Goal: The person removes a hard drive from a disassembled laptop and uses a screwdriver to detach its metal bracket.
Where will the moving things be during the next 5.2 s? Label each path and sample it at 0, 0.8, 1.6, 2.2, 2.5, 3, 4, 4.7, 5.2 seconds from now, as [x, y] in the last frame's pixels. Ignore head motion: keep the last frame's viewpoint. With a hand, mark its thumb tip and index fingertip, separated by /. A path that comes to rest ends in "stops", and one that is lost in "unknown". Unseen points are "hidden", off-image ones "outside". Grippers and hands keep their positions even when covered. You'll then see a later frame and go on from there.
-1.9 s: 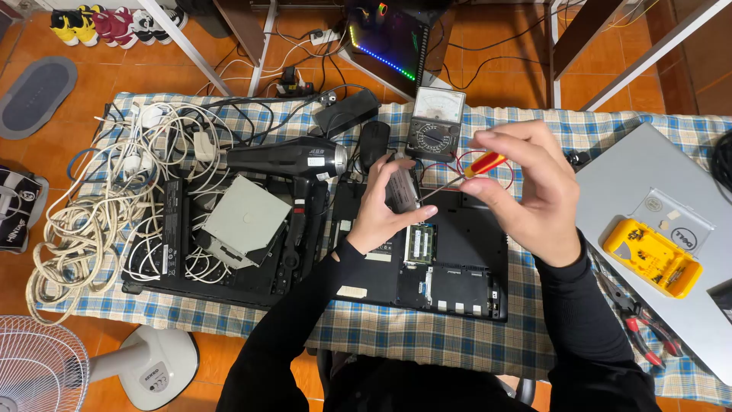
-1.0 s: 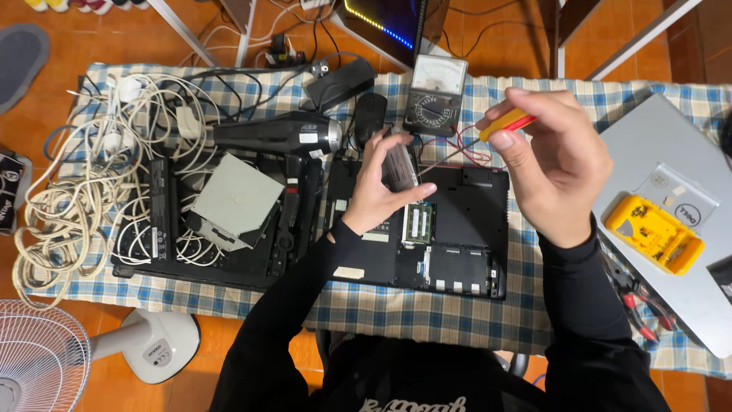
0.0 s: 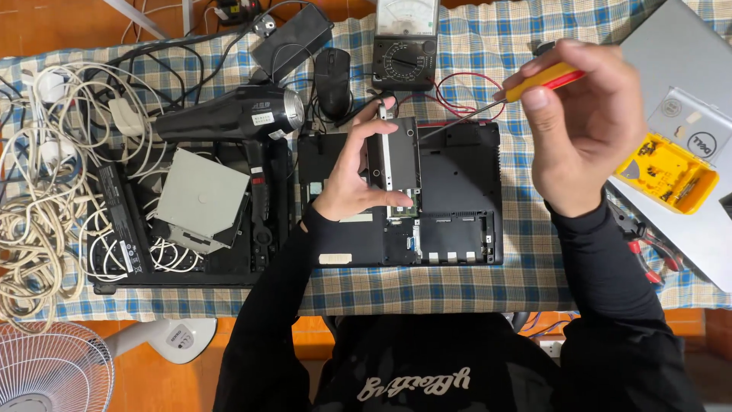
hard drive with metal bracket: [395, 154] [404, 166] [396, 162] [393, 165] [387, 172] [390, 169] [403, 151] stops
red and yellow screwdriver: [503, 100] [601, 108] outside outside [683, 190] [537, 212] [525, 190] stops
left hand: [410, 207]/[393, 127] [424, 209]/[409, 133] [408, 200]/[391, 131] [405, 201]/[388, 133] [405, 206]/[385, 140] [414, 207]/[395, 140] [387, 157]/[342, 99] [389, 150]/[392, 112] [383, 141]/[398, 117]
right hand: [534, 92]/[561, 62] [667, 101]/[731, 63] outside outside outside [529, 216]/[531, 203] [427, 163]/[424, 146] [432, 166]/[432, 144] [426, 162]/[434, 131]

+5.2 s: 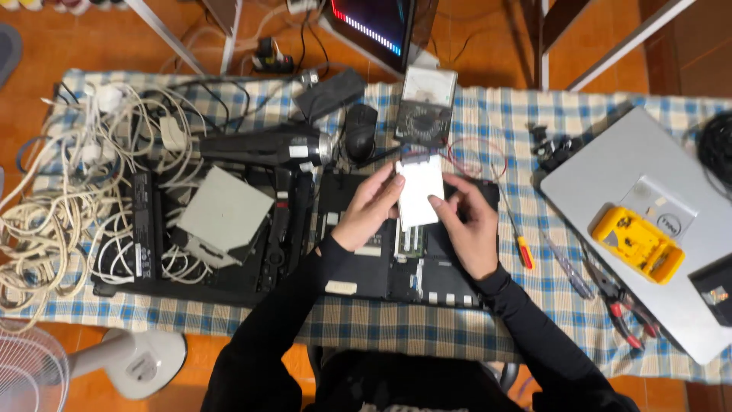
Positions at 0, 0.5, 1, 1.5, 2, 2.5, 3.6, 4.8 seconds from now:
hard drive with metal bracket: [420, 189] [425, 200] [423, 212] [423, 213] [447, 193] [434, 205] [442, 215] [424, 203]
left hand: [400, 179]/[413, 161] [407, 185]/[423, 157] [408, 186]/[435, 179] [401, 186]/[431, 172] [440, 250]/[432, 166] [438, 243]/[419, 169] [430, 229]/[431, 182] [417, 212]/[413, 166]
right hand: [434, 203]/[443, 178] [433, 207]/[440, 176] [434, 211]/[445, 193] [436, 214]/[436, 199] [467, 189]/[458, 180] [456, 202]/[442, 190] [451, 205]/[454, 173] [423, 239]/[433, 188]

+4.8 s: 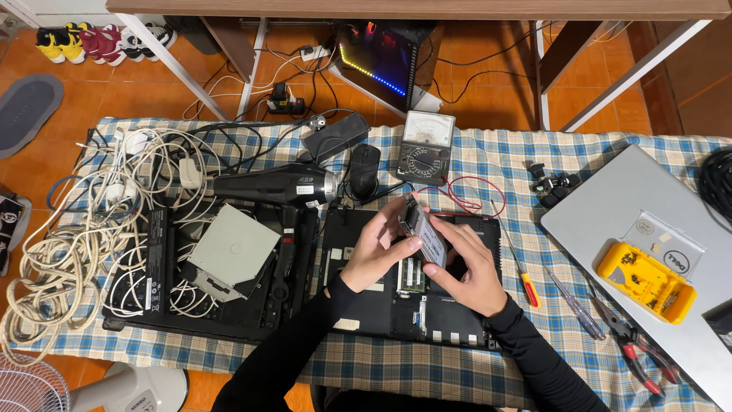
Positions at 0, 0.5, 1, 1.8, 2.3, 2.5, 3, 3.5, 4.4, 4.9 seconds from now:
hard drive with metal bracket: [424, 233] [424, 231] [426, 229] [426, 232] [427, 231] [426, 229] [426, 232] [426, 231] [403, 223] [404, 231]
left hand: [417, 243]/[413, 197] [422, 252]/[414, 195] [424, 255]/[418, 193] [428, 265]/[421, 201] [428, 264]/[419, 202] [427, 262]/[419, 203] [428, 264]/[423, 204] [427, 262]/[420, 200] [406, 222]/[408, 201] [402, 230]/[406, 205]
right hand: [424, 269]/[433, 218] [427, 264]/[435, 216] [427, 265]/[434, 217] [428, 266]/[435, 215] [428, 266]/[436, 216] [429, 265]/[436, 216] [427, 267]/[431, 221] [428, 267]/[431, 222] [514, 329]/[503, 319] [490, 389]/[481, 364]

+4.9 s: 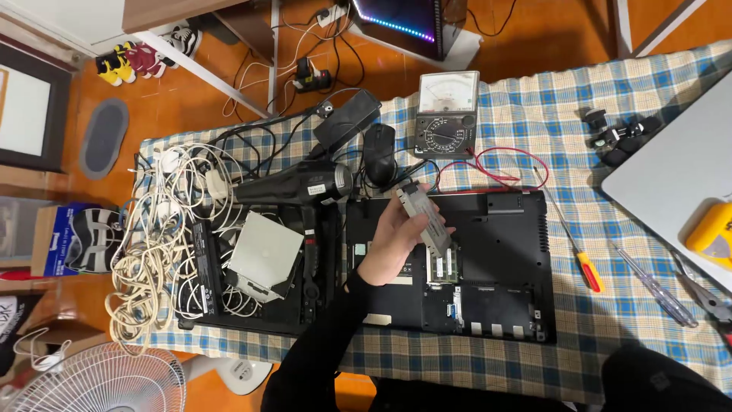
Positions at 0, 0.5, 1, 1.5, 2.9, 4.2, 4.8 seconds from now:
hard drive with metal bracket: [427, 217] [428, 222] [427, 220] [426, 220] [462, 239] [466, 245] [468, 245]
left hand: [423, 217]/[428, 186] [424, 221]/[430, 191] [425, 222]/[427, 187] [421, 217]/[431, 190] [456, 295]/[448, 193] [466, 301]/[463, 202] [465, 301]/[462, 202]
right hand: outside/[499, 393] outside/[510, 407] outside/[493, 394] [453, 326]/[445, 237] [452, 286]/[460, 197] [462, 290]/[468, 196] [465, 288]/[469, 194]

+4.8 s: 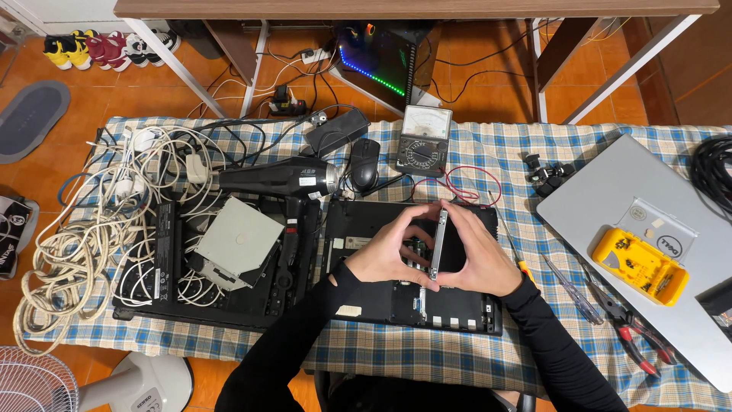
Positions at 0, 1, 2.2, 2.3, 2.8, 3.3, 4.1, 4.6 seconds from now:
hard drive with metal bracket: [439, 243] [437, 241] [436, 247] [433, 251] [431, 263] [431, 261] [431, 256] [431, 254]
left hand: [433, 289]/[438, 206] [437, 256]/[437, 208] [436, 253]/[433, 219] [437, 248]/[432, 218] [439, 260]/[433, 224] [440, 263]/[436, 218] [438, 251]/[442, 231] [437, 247]/[442, 229]
right hand: [430, 284]/[445, 200] [426, 285]/[443, 199] [423, 287]/[442, 208] [422, 289]/[439, 209] [419, 299]/[436, 217] [421, 295]/[438, 218] [419, 291]/[436, 212] [419, 288]/[435, 209]

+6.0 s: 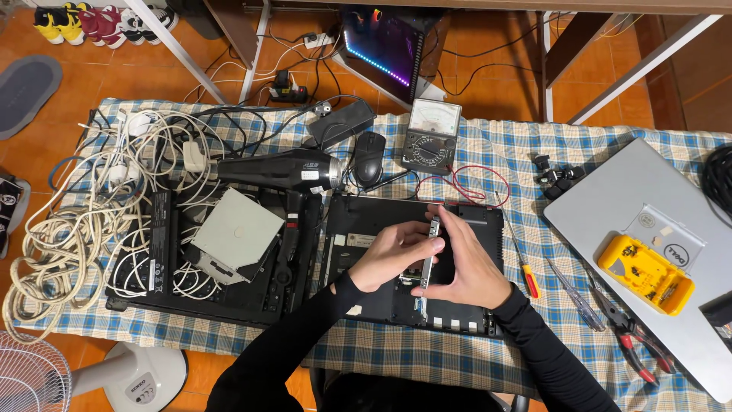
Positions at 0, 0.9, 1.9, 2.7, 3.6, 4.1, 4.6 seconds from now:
hard drive with metal bracket: [430, 252] [429, 254] [430, 253] [430, 252] [421, 240] stops
left hand: [437, 244]/[441, 238] [438, 245]/[441, 237] [438, 245]/[438, 238] [438, 244]/[438, 238] [426, 230]/[434, 223] [428, 234]/[434, 229] [425, 232]/[431, 229]
right hand: [415, 295]/[441, 205] [418, 293]/[442, 208] [417, 295]/[442, 208] [418, 296]/[443, 209] [562, 378]/[558, 388] [585, 390]/[594, 397] [571, 401]/[582, 399]

